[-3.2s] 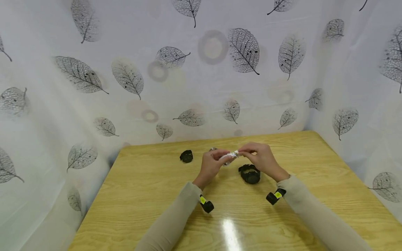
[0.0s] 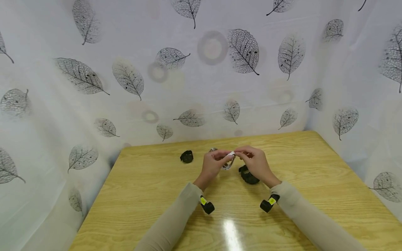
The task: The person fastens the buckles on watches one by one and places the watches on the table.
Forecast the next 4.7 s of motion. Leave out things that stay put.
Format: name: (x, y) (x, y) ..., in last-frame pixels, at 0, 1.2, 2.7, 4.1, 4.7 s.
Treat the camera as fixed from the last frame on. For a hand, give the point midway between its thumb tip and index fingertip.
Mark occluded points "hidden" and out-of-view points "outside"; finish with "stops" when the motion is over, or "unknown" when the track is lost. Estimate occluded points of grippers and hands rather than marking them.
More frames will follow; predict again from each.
white watch: (229, 160) (231, 161) (227, 155) (238, 148) (240, 150)
left hand: (232, 154) (233, 154) (227, 146) (234, 146) (237, 148)
right hand: (235, 153) (235, 153) (232, 154) (241, 145) (242, 147)

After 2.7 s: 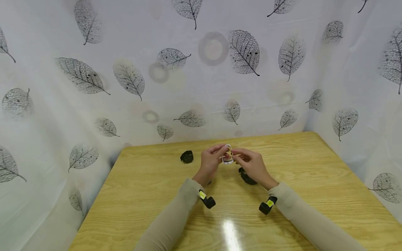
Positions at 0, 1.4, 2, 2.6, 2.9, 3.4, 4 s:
white watch: (227, 155) (238, 149) (240, 151) stops
left hand: (227, 146) (234, 147) (237, 148) stops
right hand: (232, 154) (241, 145) (242, 147) stops

